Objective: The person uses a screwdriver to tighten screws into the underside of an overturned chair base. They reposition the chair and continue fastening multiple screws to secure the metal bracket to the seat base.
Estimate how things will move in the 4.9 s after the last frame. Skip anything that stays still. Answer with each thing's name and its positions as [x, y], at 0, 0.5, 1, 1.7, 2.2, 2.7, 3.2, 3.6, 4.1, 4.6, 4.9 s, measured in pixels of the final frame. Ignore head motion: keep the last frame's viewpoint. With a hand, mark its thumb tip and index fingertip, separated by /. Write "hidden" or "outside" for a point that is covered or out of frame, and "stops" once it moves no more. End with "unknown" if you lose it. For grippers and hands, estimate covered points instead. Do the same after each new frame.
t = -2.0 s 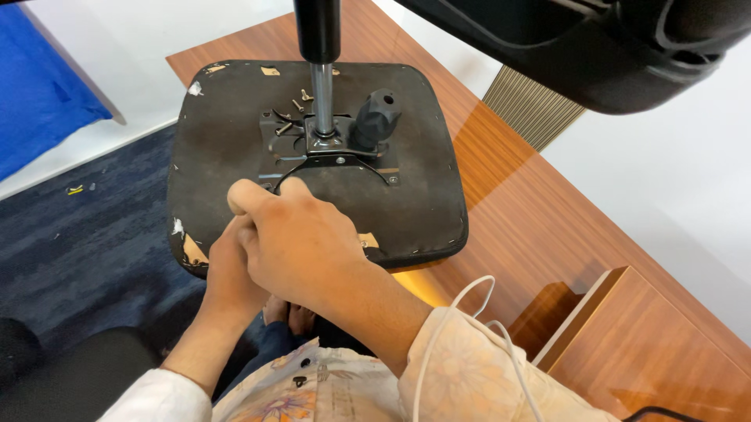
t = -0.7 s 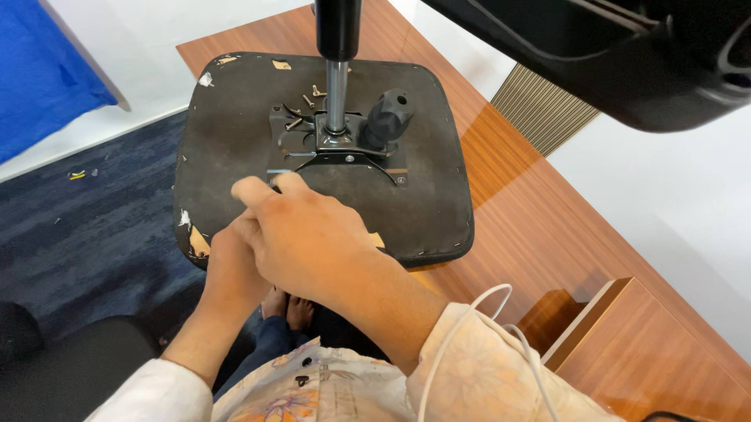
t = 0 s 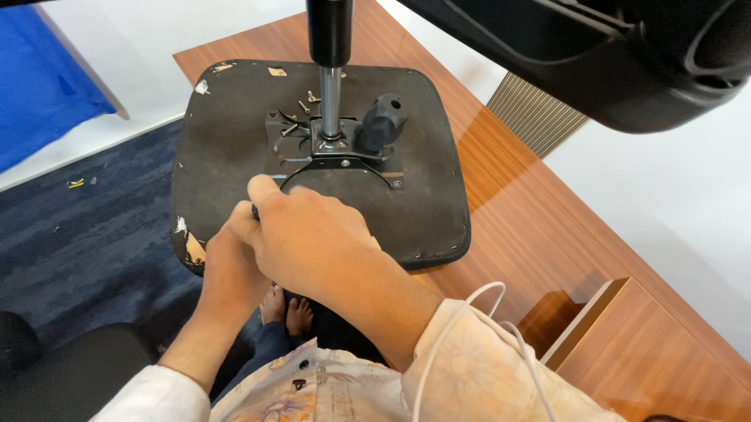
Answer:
left hand: [286, 231]/[270, 222] [282, 229]/[269, 223] [289, 238]/[278, 223] [291, 229]/[283, 214] [290, 233]/[285, 219] [289, 229]/[285, 213] [289, 224]/[281, 209] [287, 228]/[285, 214] [288, 226]/[272, 206] [285, 236]/[280, 229] [280, 231]/[266, 228]
right hand: [251, 219]/[270, 215] [245, 225]/[265, 211] [270, 243]/[260, 233] [270, 236]/[263, 211] [277, 233]/[271, 214] [272, 225]/[285, 197] [262, 212]/[277, 200] [249, 210]/[284, 199] [265, 228]/[255, 218] [257, 230]/[255, 229] [248, 217]/[268, 200]

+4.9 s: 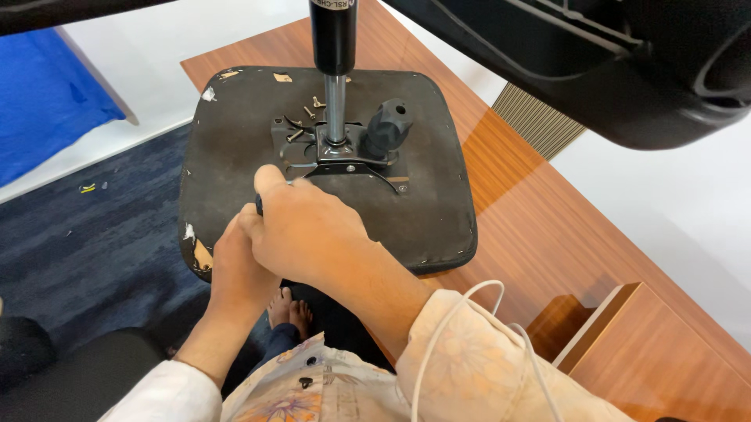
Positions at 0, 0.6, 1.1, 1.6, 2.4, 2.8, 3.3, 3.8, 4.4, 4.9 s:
left hand: [285, 231]/[272, 229] [295, 231]/[285, 217] [290, 231]/[278, 224] [288, 235]/[280, 225] [293, 235]/[286, 228] [290, 237]/[283, 233] [296, 232]/[290, 219] [299, 234]/[301, 212] [286, 236]/[291, 215] [287, 246]/[291, 238]
right hand: [254, 217]/[274, 200] [255, 216]/[273, 203] [260, 215]/[282, 198] [254, 226]/[277, 209] [267, 223]/[270, 209] [269, 217]/[273, 206] [273, 220]/[278, 209] [284, 226]/[283, 207] [268, 221]/[265, 207] [262, 241]/[252, 238]

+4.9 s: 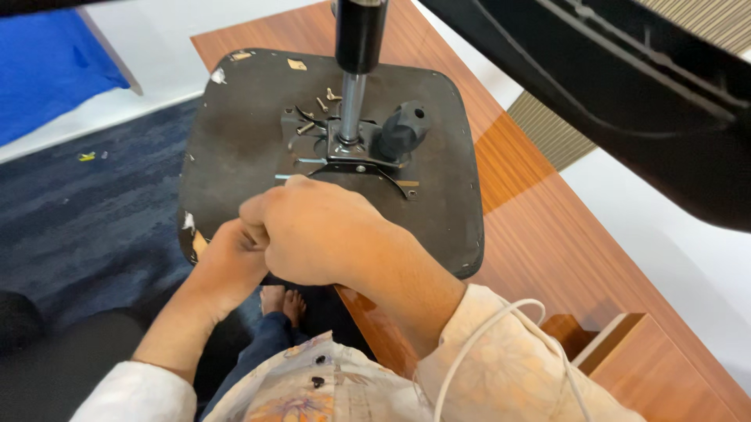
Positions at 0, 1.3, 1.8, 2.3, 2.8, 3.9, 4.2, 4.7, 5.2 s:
black-handled screwdriver: hidden [267, 198] [276, 202] [285, 201] [282, 203] [290, 194] hidden hidden hidden
left hand: [297, 247]/[301, 239] [306, 230]/[297, 211] [298, 221]/[280, 198] [303, 231]/[286, 207] [300, 227]/[283, 205] [298, 230]/[288, 206] [288, 228]/[286, 210] [300, 238]/[296, 222] [308, 238]/[302, 221]
right hand: [277, 244]/[266, 240] [256, 215]/[258, 183] [259, 204]/[258, 196] [262, 202]/[267, 195] [260, 203]/[258, 193] [260, 189]/[260, 182] [254, 193]/[279, 195] [266, 226]/[277, 220] [282, 244]/[280, 222]

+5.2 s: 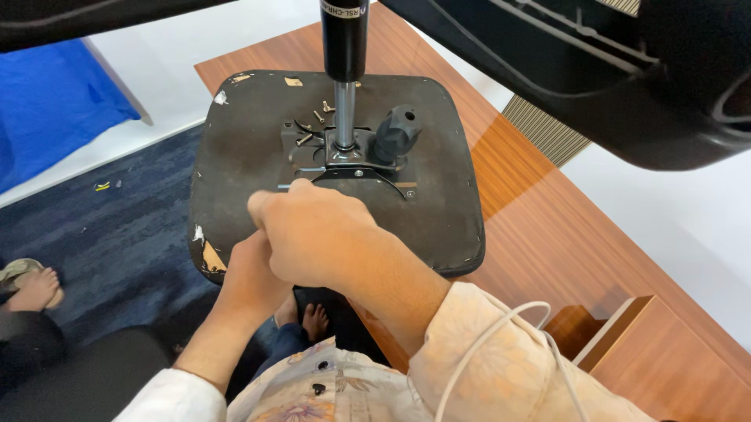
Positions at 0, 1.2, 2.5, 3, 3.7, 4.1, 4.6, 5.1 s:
left hand: [305, 241]/[299, 225] [302, 241]/[296, 235] [301, 237]/[295, 228] [305, 238]/[295, 218] [301, 239]/[291, 220] [305, 244]/[299, 232] [295, 261]/[293, 256] [294, 245]/[296, 223]
right hand: [277, 245]/[275, 224] [260, 224]/[282, 217] [256, 222]/[284, 207] [284, 245]/[269, 242] [272, 238]/[274, 229] [288, 250]/[280, 233] [289, 266]/[274, 245] [287, 243]/[280, 214]

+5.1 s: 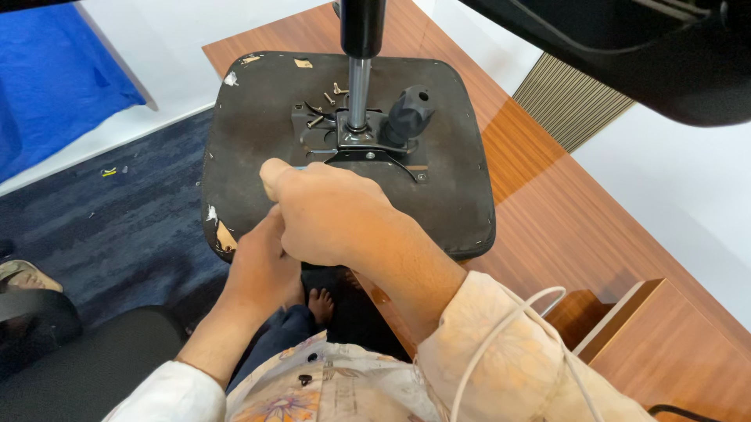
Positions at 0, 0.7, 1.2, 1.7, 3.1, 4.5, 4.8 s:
black-handled screwdriver: hidden [278, 202] hidden hidden hidden [248, 193] [253, 195]
left hand: [298, 232]/[300, 209] [299, 233]/[301, 227] [299, 230]/[300, 225] [305, 224]/[292, 208] [300, 218]/[285, 215] [293, 226]/[282, 207] [296, 230]/[290, 212]
right hand: [291, 228]/[283, 198] [263, 223]/[282, 203] [269, 208]/[292, 204] [280, 197]/[300, 183] [267, 212]/[276, 180] [239, 210]/[225, 164] [235, 210]/[219, 171]

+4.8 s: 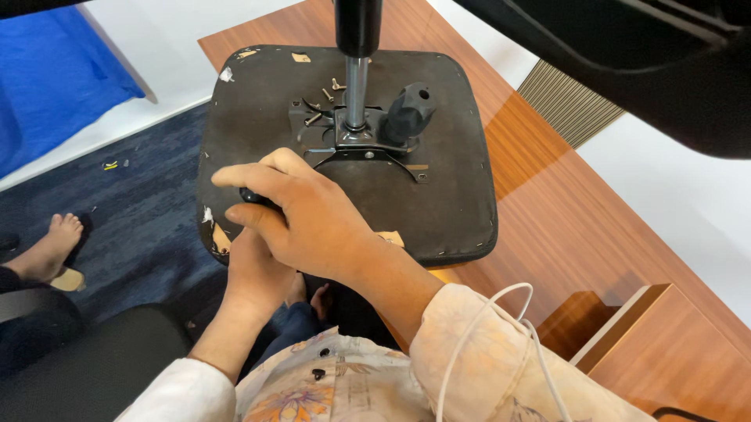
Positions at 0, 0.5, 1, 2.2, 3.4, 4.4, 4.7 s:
black-handled screwdriver: [255, 198] [261, 198] [272, 194] [281, 200] [284, 191] [286, 194] [275, 189]
left hand: [299, 233]/[293, 214] [308, 235]/[295, 208] [306, 229]/[294, 209] [304, 225]/[298, 212] [299, 222]/[297, 199] [298, 223]/[297, 205] [293, 218]/[287, 209]
right hand: [235, 215]/[218, 175] [246, 211]/[234, 184] [255, 204]/[243, 180] [257, 210]/[257, 188] [273, 197]/[262, 182] [270, 203]/[262, 189] [273, 201]/[262, 171]

